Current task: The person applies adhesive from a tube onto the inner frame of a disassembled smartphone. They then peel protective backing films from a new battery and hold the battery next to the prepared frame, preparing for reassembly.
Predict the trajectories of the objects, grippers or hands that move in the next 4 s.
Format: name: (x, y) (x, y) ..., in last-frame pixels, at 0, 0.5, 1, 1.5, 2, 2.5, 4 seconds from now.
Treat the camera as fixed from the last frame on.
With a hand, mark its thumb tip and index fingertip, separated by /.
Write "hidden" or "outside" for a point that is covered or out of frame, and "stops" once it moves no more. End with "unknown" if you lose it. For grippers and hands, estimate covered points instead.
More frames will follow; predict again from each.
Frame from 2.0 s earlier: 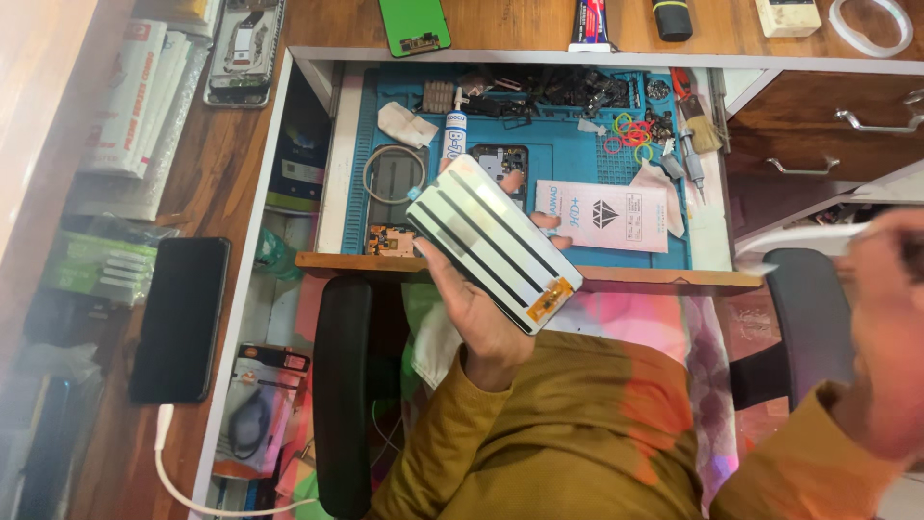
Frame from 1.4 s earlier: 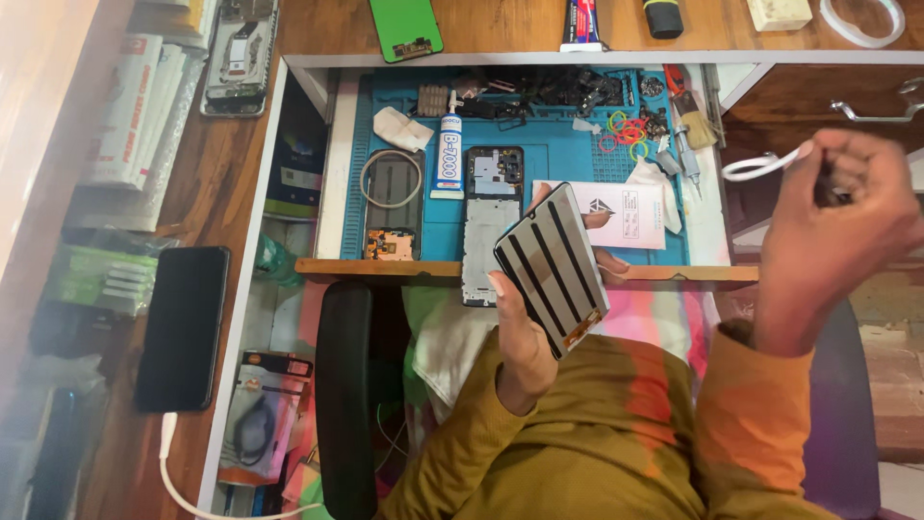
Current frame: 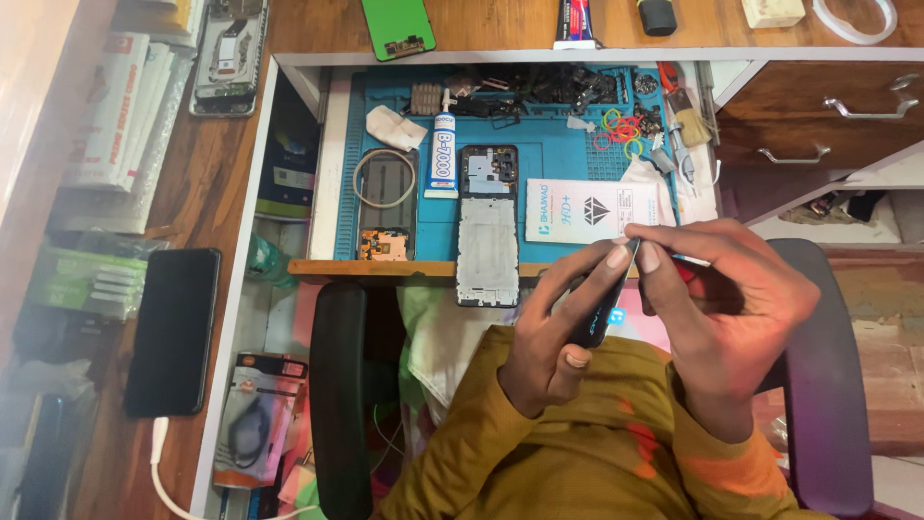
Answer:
striped phone display panel with orange connector: (603, 293) (604, 295) (599, 291) (589, 283) (584, 281) (588, 283) (574, 276)
left hand: (576, 350)/(616, 255) (573, 355)/(616, 257) (567, 344)/(607, 252) (551, 338)/(591, 243) (548, 344)/(590, 243) (552, 343)/(594, 244) (536, 337)/(575, 239)
right hand: (649, 244)/(649, 224) (647, 246)/(646, 234) (635, 242)/(630, 239) (626, 234)/(615, 232) (620, 233)/(617, 224) (619, 234)/(614, 223) (616, 233)/(617, 236)

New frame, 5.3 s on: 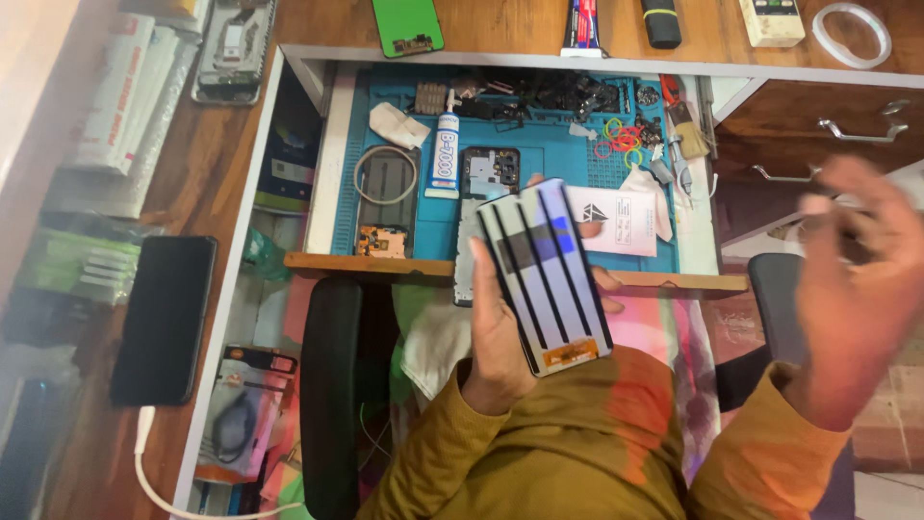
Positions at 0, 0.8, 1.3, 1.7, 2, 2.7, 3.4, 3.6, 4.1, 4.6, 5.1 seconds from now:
striped phone display panel with orange connector: (544, 277) (590, 295) (579, 291) (572, 276) (572, 269) (620, 216) (624, 206) (621, 208) (612, 210) (638, 206) (642, 207)
phone inner frame with silver plate: (468, 251) (468, 251) (468, 251) (468, 251) (468, 251) (468, 251) (468, 251) (468, 251) (504, 233) (500, 217) (551, 317)
left hand: (466, 244)/(545, 192) (525, 255)/(635, 263) (513, 244)/(596, 207) (473, 210)/(548, 159) (478, 195)/(535, 155) (614, 332)/(625, 290) (500, 214)/(432, 173) (499, 218)/(424, 165) (491, 224)/(451, 176) (472, 218)/(493, 194) (520, 298)/(567, 270)
right hand: (820, 203)/(824, 191) (639, 215)/(629, 190) (682, 208)/(638, 233) (625, 256)/(570, 256) (629, 256)/(553, 251) (686, 224)/(604, 189) (665, 214)/(610, 184) (662, 216)/(608, 189) (652, 217)/(595, 195) (680, 213)/(624, 189) (682, 214)/(632, 186)

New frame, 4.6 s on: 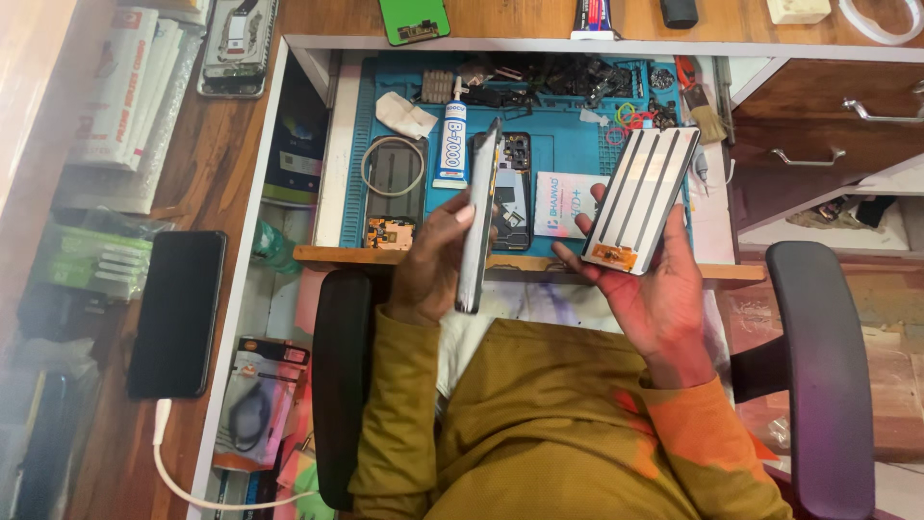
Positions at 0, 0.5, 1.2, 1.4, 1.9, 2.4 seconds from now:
striped phone display panel with orange connector: (641, 199) (646, 200) (679, 197) (693, 195) (754, 184) (698, 215)
phone inner frame with silver plate: (478, 217) (540, 319) (568, 246) (567, 244) hidden (496, 221)
left hand: (471, 212)/(493, 188) (518, 294)/(567, 266) (533, 232)/(538, 196) (480, 218)/(546, 198) (462, 213)/(533, 167) (487, 276)/(503, 166)
right hand: (684, 207)/(627, 182) (686, 208)/(635, 179) (719, 203)/(662, 178) (738, 204)/(683, 173) (800, 220)/(726, 162) (676, 315)/(676, 194)

